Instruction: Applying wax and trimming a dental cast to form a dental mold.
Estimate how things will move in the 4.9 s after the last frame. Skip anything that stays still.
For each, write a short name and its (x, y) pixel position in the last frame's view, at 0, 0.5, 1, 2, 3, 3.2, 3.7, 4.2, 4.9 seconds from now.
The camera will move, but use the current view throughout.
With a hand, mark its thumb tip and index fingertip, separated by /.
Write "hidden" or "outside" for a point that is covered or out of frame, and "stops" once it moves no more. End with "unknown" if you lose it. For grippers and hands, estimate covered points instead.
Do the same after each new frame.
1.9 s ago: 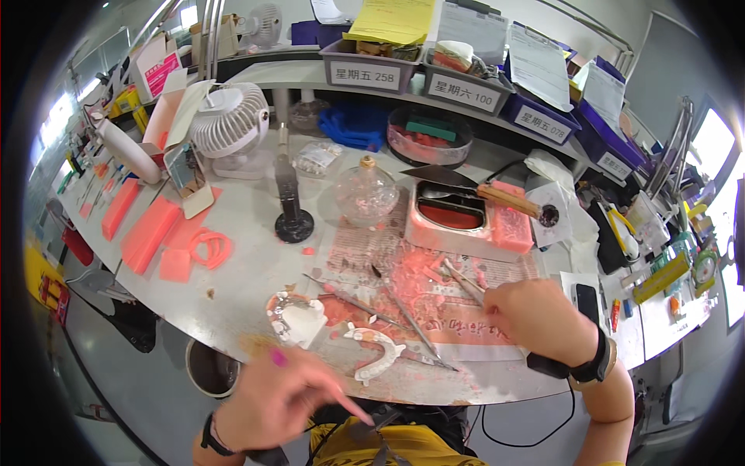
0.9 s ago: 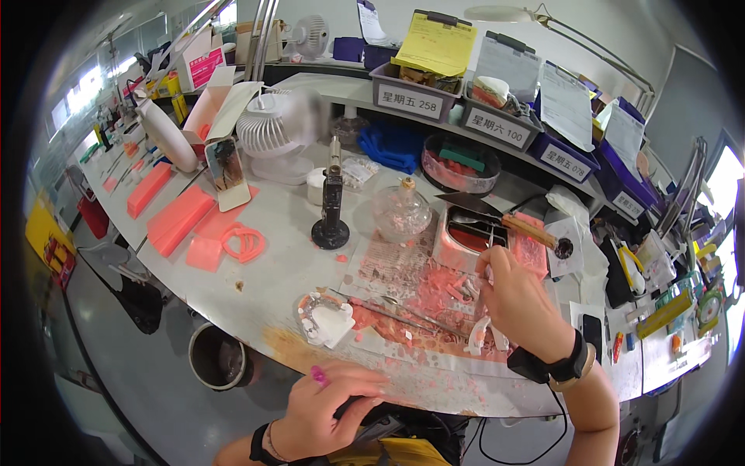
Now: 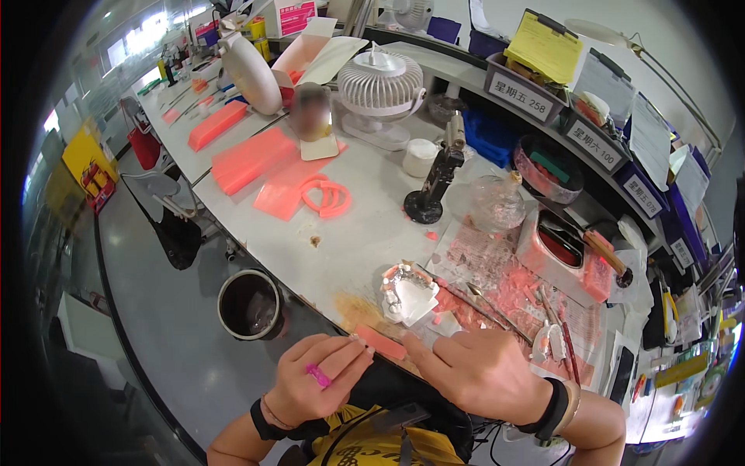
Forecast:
pink wax strip: (381, 343) (371, 336) (365, 332) (383, 336) (470, 340) (568, 302) (529, 360) (563, 170) (526, 173)
narrow pink wax offcut: hidden hidden hidden hidden hidden (412, 307) (381, 262) stops
carving knife with pink wax-coated handle: hidden hidden hidden (479, 338) (497, 349) stops
left hand: (352, 365)/(367, 354) (375, 370)/(385, 355) (381, 374)/(388, 355) (375, 370)/(375, 349) (465, 351)/(465, 351) (395, 300)/(397, 302) (505, 360)/(508, 350) (450, 323)/(472, 286) (520, 366)/(541, 335)
right hand: (443, 368)/(421, 339) (422, 358)/(398, 332) (420, 341)/(393, 325) (506, 349)/(493, 332) (512, 360)/(515, 351) (578, 308)/(582, 301) (538, 368)/(552, 359) (570, 199)/(574, 202) (536, 175)/(538, 174)

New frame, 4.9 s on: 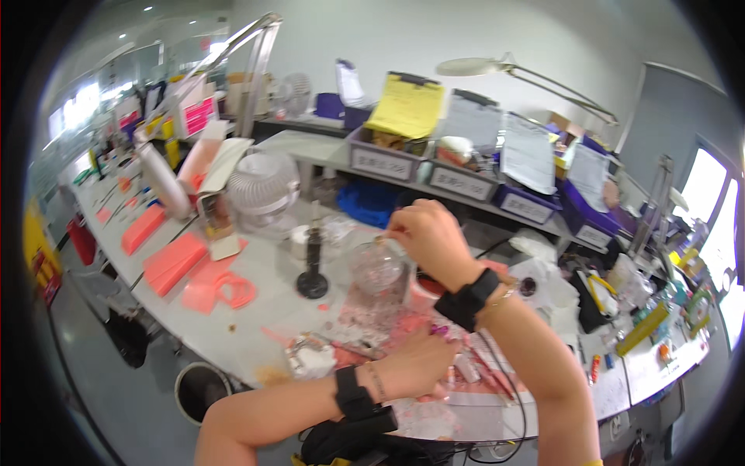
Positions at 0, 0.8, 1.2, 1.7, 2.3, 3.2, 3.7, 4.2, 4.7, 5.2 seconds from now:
white horseshoe-shaped dental cast: (461, 366) (376, 372) (374, 377) (381, 369) (371, 369) (366, 375) (377, 377) (419, 378) (471, 372) (503, 415)
pink wax strip: (387, 235) (405, 227) (409, 229) (409, 234) (408, 235) (395, 232) (391, 282) (472, 398) (443, 427) (470, 402)
left hand: (440, 394)/(451, 363) (400, 418)/(394, 357) (396, 415)/(385, 358) (361, 376)/(376, 353) (350, 374)/(370, 350) (367, 393)/(358, 344) (376, 392)/(376, 344) (417, 404)/(404, 356) (437, 407)/(430, 366) (452, 421)/(459, 399)
right hand: (396, 234)/(398, 232) (427, 229)/(426, 239) (431, 231)/(433, 242) (431, 235)/(433, 246) (431, 236)/(433, 249) (401, 234)/(403, 240) (421, 290)/(423, 288) (498, 394)/(498, 382) (460, 421)/(459, 407) (486, 415)/(487, 399)

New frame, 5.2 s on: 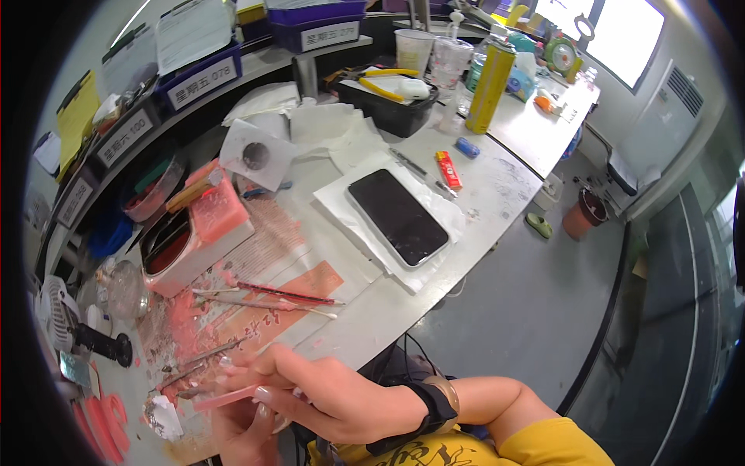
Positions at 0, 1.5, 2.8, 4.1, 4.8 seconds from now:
white horseshoe-shaped dental cast: (265, 402) (250, 379) (243, 385) (237, 397) (190, 461)
pink wax strip: (227, 398) (295, 229) (235, 373) (226, 383) (186, 447)
carving knife with pink wax-coated handle: (216, 394) (216, 394) (216, 394) (216, 394) (194, 391)
left hand: (265, 407)/(259, 369) (240, 396)/(225, 378) (237, 398)/(222, 378) (234, 397)/(213, 381) (167, 449)/(161, 439)
right hand: (272, 393)/(258, 370) (337, 252)/(316, 237) (255, 372)/(246, 359) (247, 385)/(239, 375) (218, 387)/(209, 378)

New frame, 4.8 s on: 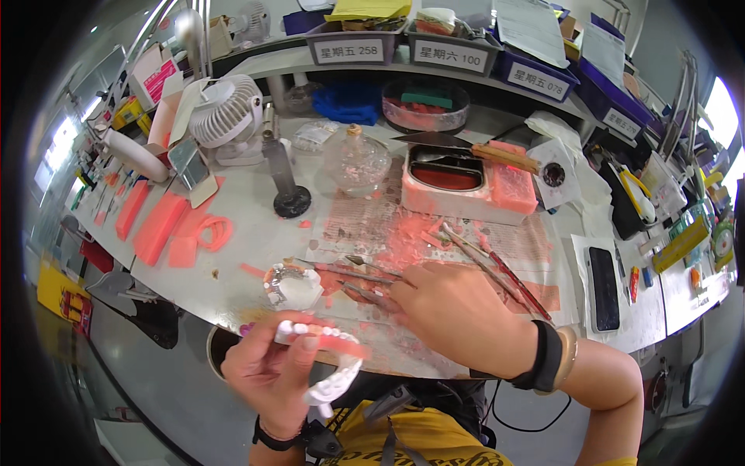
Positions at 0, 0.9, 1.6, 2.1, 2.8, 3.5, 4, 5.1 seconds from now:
white horseshoe-shaped dental cast: (326, 361) (349, 342) (354, 340) (386, 362) (404, 373) (412, 352) (428, 371) (436, 387)
pink wax strip: (341, 346) (359, 335) (364, 333) (404, 356) (409, 353) (404, 326) hidden hidden
carving knife with pink wax-coated handle: (375, 298) (411, 148) (420, 111) (508, 380) (508, 396) (527, 361) (549, 333) (544, 389)
left hand: (309, 333)/(302, 315) (348, 331)/(336, 290) (354, 329)/(342, 279) (386, 344)/(376, 307) (407, 360)/(399, 324) (414, 334)/(402, 302) (434, 362)/(443, 320) (440, 382)/(446, 347)
right hand: (409, 313)/(411, 301) (409, 147)/(432, 155) (396, 121)/(406, 120) (440, 383)/(459, 370) (446, 380)/(460, 382) (478, 347)/(493, 331) (490, 352)/(480, 334) (485, 377)/(475, 383)

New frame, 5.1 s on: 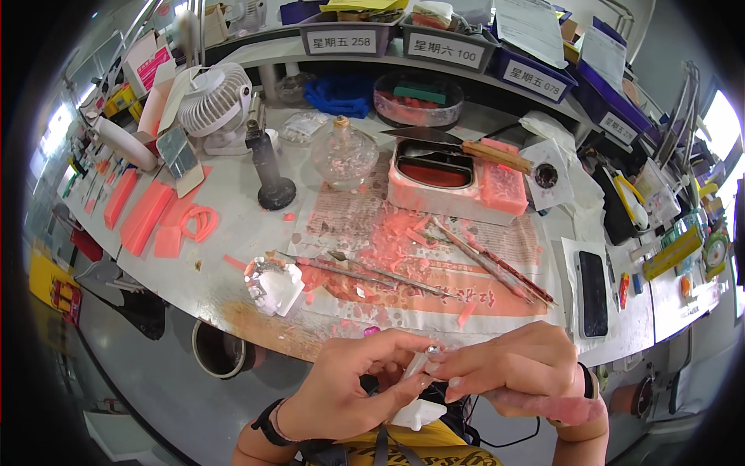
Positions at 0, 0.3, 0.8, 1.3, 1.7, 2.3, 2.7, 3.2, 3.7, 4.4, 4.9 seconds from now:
white horseshoe-shaped dental cast: (417, 390) (414, 393) (362, 357) (247, 229) (350, 149) (390, 192) (407, 252) (407, 255) (406, 256) (408, 257) (410, 251)
pink wax strip: hidden hidden (380, 339) (264, 198) (379, 126) (400, 175) (410, 231) (410, 238) (410, 242) (409, 243) (408, 234)
carving knife with pink wax-coated handle: (530, 403) (543, 428) (514, 278) (370, 284) (370, 284) (370, 284) hidden hidden hidden hidden hidden
metal wax spatula with dark spoon tip: (390, 276) (390, 276) (390, 276) (390, 276) (433, 254) (576, 174) (576, 167) (574, 169) (493, 179) (491, 181) (496, 184)
left hand: (421, 385)/(428, 350) (431, 387)/(441, 343) (378, 343)/(373, 302) (228, 185)/(243, 140) (252, 75)/(366, 84) (330, 162)/(398, 151) (389, 306)/(410, 206) (391, 316)/(407, 212) (392, 307)/(402, 225) (393, 313)/(399, 222) (388, 313)/(399, 216)
right hand: (468, 383)/(457, 389) (474, 396)/(453, 391) (482, 329)/(486, 318) (445, 292)/(443, 281) (461, 277)/(463, 267) (571, 180)/(573, 176) (574, 175)/(569, 174) (579, 171)/(567, 179) (490, 191)/(483, 189) (521, 229)/(514, 230) (528, 233)/(520, 233)

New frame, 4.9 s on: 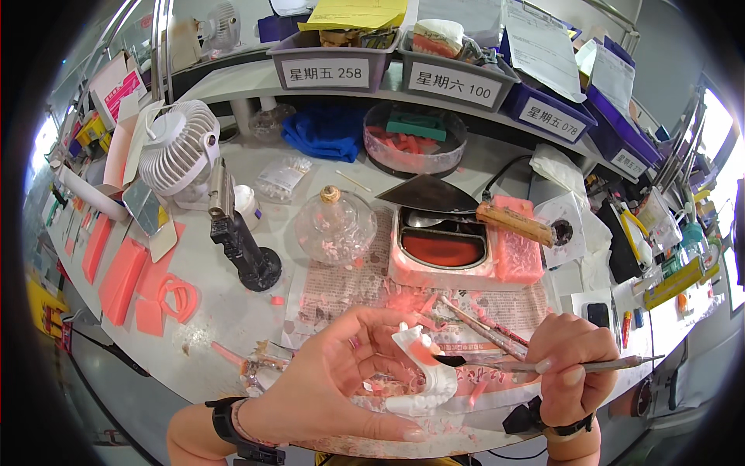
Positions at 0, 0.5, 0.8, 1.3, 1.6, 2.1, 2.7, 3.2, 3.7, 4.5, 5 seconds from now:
white horseshoe-shaped dental cast: (426, 372) (424, 368) (425, 374) (425, 376) (421, 375) (417, 376) (402, 372) (389, 374) (394, 375) (386, 373) (382, 371)
pink wax strip: (423, 352) (423, 348) (425, 357) (427, 359) (422, 360) (419, 361) (405, 368) (397, 369) (403, 368) (401, 361) (396, 360)
metal wax spatula with dark spoon tip: (547, 366) (555, 353) (535, 290) (531, 365) (515, 382) (506, 400) (531, 287) (537, 407) (507, 422) (475, 432) (548, 306)
left hand: (409, 441)/(410, 322) (415, 431)/(408, 319) (415, 446)/(413, 323) (425, 437)/(417, 327) (420, 439)/(415, 330) (421, 433)/(409, 339) (415, 412)/(411, 338) (388, 395)/(405, 327) (385, 402)/(405, 329) (338, 357)/(392, 332) (335, 345)/(391, 331)
right hand: (559, 370)/(549, 362) (581, 362)/(562, 359) (523, 285)/(513, 282) (544, 368)/(540, 359) (518, 406)/(524, 377) (500, 412)/(509, 395) (520, 290)/(511, 280) (520, 423)/(518, 409) (480, 451)/(483, 422) (480, 451)/(495, 438) (524, 313)/(523, 304)

